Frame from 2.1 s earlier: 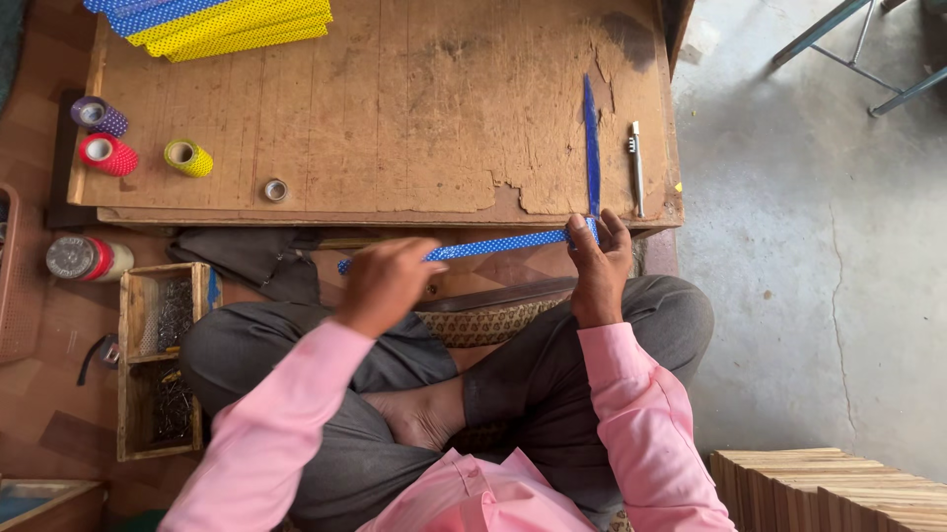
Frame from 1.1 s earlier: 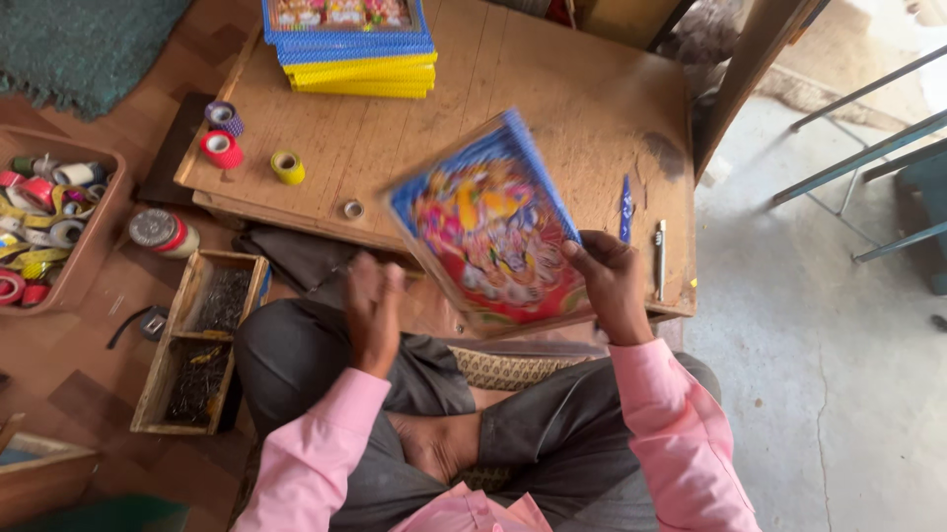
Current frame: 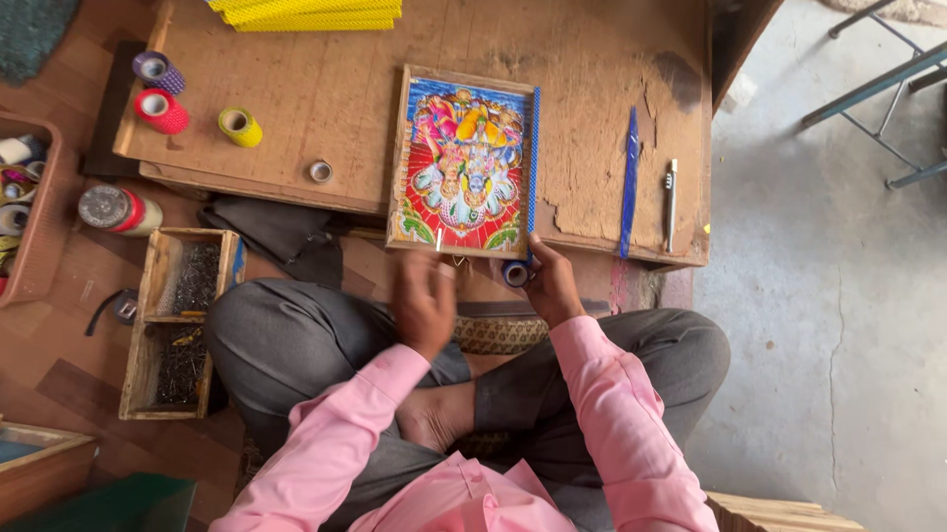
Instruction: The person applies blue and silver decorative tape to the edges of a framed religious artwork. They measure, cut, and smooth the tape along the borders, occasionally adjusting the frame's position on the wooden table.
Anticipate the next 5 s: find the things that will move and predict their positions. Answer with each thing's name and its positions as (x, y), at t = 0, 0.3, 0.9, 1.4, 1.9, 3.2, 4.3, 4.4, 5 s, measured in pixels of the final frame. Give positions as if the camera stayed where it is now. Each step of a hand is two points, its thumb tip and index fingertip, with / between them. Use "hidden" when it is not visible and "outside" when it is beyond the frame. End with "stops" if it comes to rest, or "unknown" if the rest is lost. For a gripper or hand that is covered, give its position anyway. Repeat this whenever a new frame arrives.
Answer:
framed religious picture: (465, 163) (464, 166) (465, 157) (455, 155) (455, 155) (455, 155) (447, 147) (448, 146) (496, 171)
blue polka-dot tape roll: (515, 273) (516, 278) (372, 251) (355, 243) (359, 232) (351, 217) (378, 237) (381, 235) (508, 306)
left hand: (447, 268)/(432, 251) (506, 311)/(517, 286) (391, 262)/(375, 255) (385, 244)/(371, 228) (379, 230)/(371, 223) (372, 214)/(364, 213) (380, 216)/(377, 219) (382, 219)/(378, 221) (445, 219)/(406, 157)
right hand: (535, 234)/(518, 238) (530, 243)/(518, 246) (527, 229)/(516, 233) (528, 241)/(526, 229) (503, 240)/(508, 236) (492, 227)/(496, 225) (388, 211)/(392, 209) (396, 211)/(400, 207) (514, 271)/(509, 269)

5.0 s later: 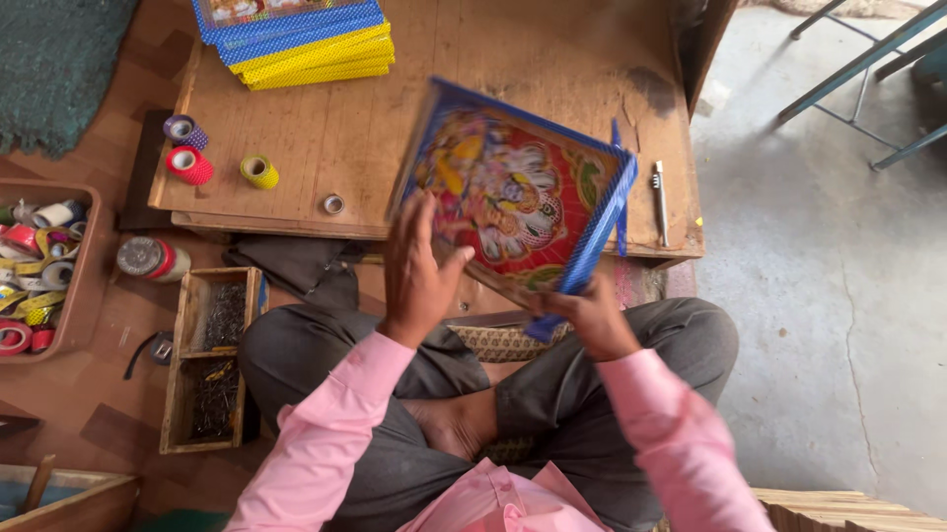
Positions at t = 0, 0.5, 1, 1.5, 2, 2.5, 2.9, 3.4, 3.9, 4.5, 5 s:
framed religious picture: (511, 199) (514, 272) (528, 253) (536, 241) (544, 229) (542, 219) (531, 208) (547, 206) (544, 197) (546, 203) (559, 203)
blue polka-dot tape roll: (542, 327) (573, 297) (606, 265) (641, 231) (646, 210) (652, 186) (626, 169) (621, 167) (640, 163) (661, 159) (657, 172)
long blade wrapped in blue tape: (620, 188) (620, 188) (620, 188) (620, 188) (620, 188) (620, 188) (620, 188) (620, 188) (620, 188) (620, 188) (650, 156)
left hand: (472, 250)/(431, 195) (473, 281)/(450, 265) (559, 221)/(556, 204) (577, 211)/(560, 212) (572, 195)/(556, 198) (515, 172)/(494, 165) (476, 168)/(476, 173) (469, 159)/(474, 172) (471, 157)/(475, 164) (490, 156)/(492, 165) (499, 169)/(502, 176)
right hand: (543, 292)/(537, 290) (590, 266)/(581, 258) (590, 241)/(582, 229) (611, 211)/(614, 213) (610, 185)/(621, 167) (584, 194)/(583, 184) (562, 180)/(563, 173) (491, 194)/(476, 170) (601, 173)/(601, 164) (653, 184)/(668, 183) (652, 185)/(658, 183)

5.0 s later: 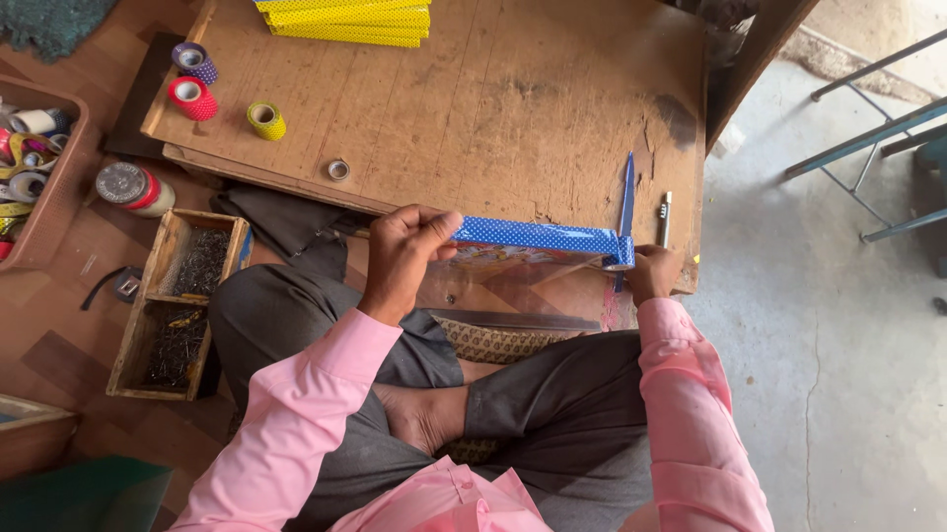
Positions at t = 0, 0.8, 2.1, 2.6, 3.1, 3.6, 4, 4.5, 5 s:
framed religious picture: (521, 250) (509, 233) (492, 245) (493, 259) (509, 250) (535, 229) (522, 244) (513, 241) (509, 242)
blue polka-dot tape roll: (621, 253) (601, 238) (582, 247) (591, 261) (599, 252) (630, 234) (632, 248) (621, 245) (620, 245)
long blade wrapped in blue tape: (627, 211) (547, 225) (537, 213) (530, 205) (697, 168) (644, 191) stops
left hand: (450, 213)/(453, 220) (443, 210)/(448, 216) (431, 226)/(437, 237) (435, 240)/(438, 248) (442, 229)/(446, 237) (467, 207)/(468, 216) (471, 221)/(471, 226) (466, 213)/(461, 227) (457, 211)/(457, 206)
right hand: (623, 246)/(629, 244) (557, 280)/(560, 246) (504, 274)/(502, 267) (502, 264)/(505, 249) (667, 220)/(692, 191) (667, 168)/(666, 161) (511, 231)/(522, 236) (516, 213)/(527, 209) (488, 241)/(489, 222)

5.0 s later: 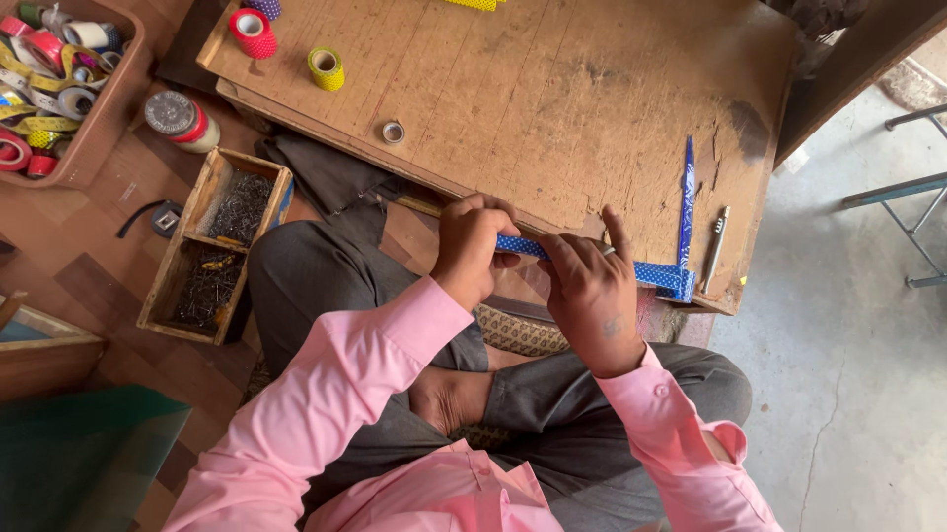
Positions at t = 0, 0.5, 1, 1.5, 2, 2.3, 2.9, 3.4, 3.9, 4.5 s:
framed religious picture: (559, 260) (581, 262) (595, 267) (606, 256) (610, 262) (605, 268) (603, 266) (599, 257) (590, 265) (596, 276)
blue polka-dot tape roll: (679, 284) (698, 280) (716, 277) (711, 268) (724, 276) (715, 284) (718, 281) (712, 268) (705, 281) (704, 289)
left hand: (507, 217)/(508, 211) (542, 270)/(559, 215) (659, 282)/(681, 259) (721, 282)/(730, 260) (703, 269)/(712, 263) (637, 274)/(638, 248) (600, 265)/(588, 252) (600, 257)/(629, 230) (596, 258)/(607, 227) (606, 253)/(597, 253)
right hand: (538, 258)/(544, 238) (616, 278)/(660, 217) (740, 261)/(743, 240) (737, 262)/(723, 249) (737, 269)/(736, 253) (727, 277)/(731, 260) (552, 312)/(572, 313) (528, 315)/(547, 291) (593, 295)/(607, 290) (608, 284)/(632, 259)

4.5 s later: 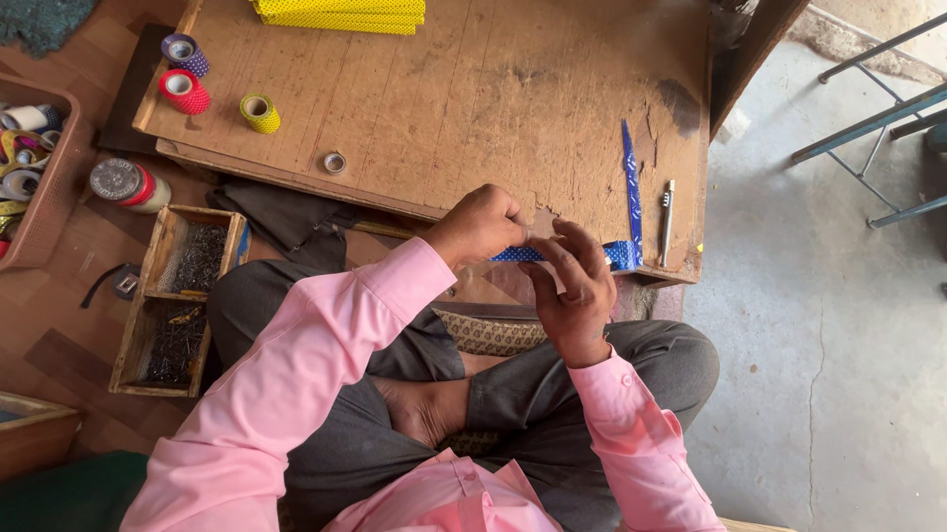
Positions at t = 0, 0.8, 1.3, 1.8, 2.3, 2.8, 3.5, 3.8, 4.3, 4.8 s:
framed religious picture: (521, 262) (519, 250) (510, 252) (510, 170) (470, 175) (479, 167) (487, 166) (477, 161) stops
blue polka-dot tape roll: (621, 256) hidden hidden (621, 270) (532, 276) (544, 267) (365, 213) (347, 209) (349, 201) (352, 198)
left hand: (525, 238)/(519, 239) (479, 243)/(477, 235) (437, 244)/(429, 223) (384, 237)/(383, 225) (388, 196)/(391, 198) (531, 303)/(545, 279) (382, 226)/(365, 214) (365, 218)/(347, 208) (374, 204)/(366, 192) (376, 197)/(370, 194)
right hand: (521, 265)/(536, 237) (571, 254)/(574, 230) (577, 254)/(580, 233) (631, 221)/(620, 222) (544, 229)/(530, 233) (562, 225)/(543, 235) (565, 224)/(554, 233) (568, 235)/(556, 236) (544, 246)/(551, 236) (545, 242)/(550, 239)

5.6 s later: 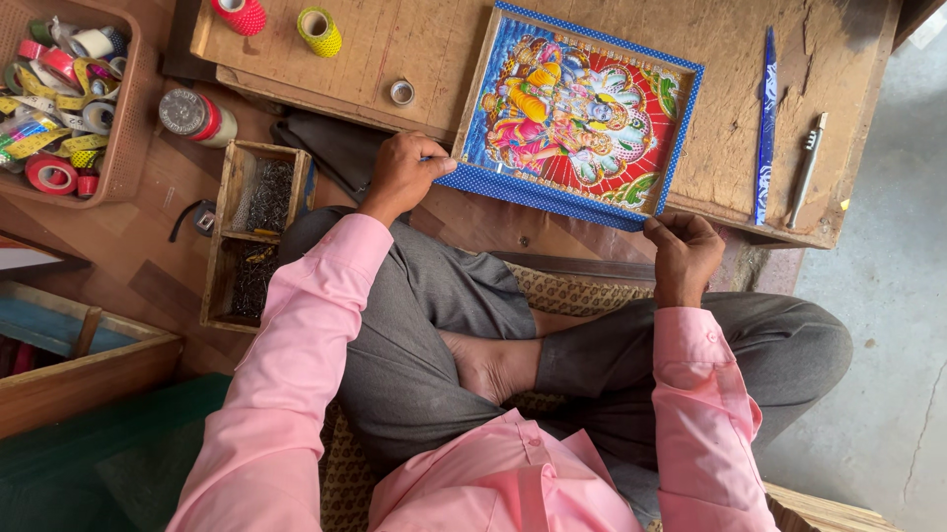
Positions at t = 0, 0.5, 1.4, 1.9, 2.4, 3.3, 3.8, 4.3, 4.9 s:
framed religious picture: (574, 114) (574, 114) (557, 105) (602, 164) (540, 227) (564, 219) (580, 212) stops
blue polka-dot tape roll: hidden hidden (416, 177) (521, 295) hidden hidden (730, 262) (752, 243) (743, 244)
left hand: (454, 164)/(446, 159) (453, 171)/(449, 169) (434, 160)/(436, 160) (484, 230)/(469, 211) (534, 264)/(526, 241) (602, 217)/(585, 224) (610, 200)/(585, 213) (610, 191)/(590, 201) (609, 191)/(585, 197)
right hand: (651, 221)/(658, 220) (660, 211)/(667, 205) (457, 153)/(467, 151) (587, 247)/(587, 231) (634, 309)/(624, 275) (634, 263)/(635, 231) (706, 221)/(703, 229) (605, 263)/(615, 222) (606, 263)/(619, 241)

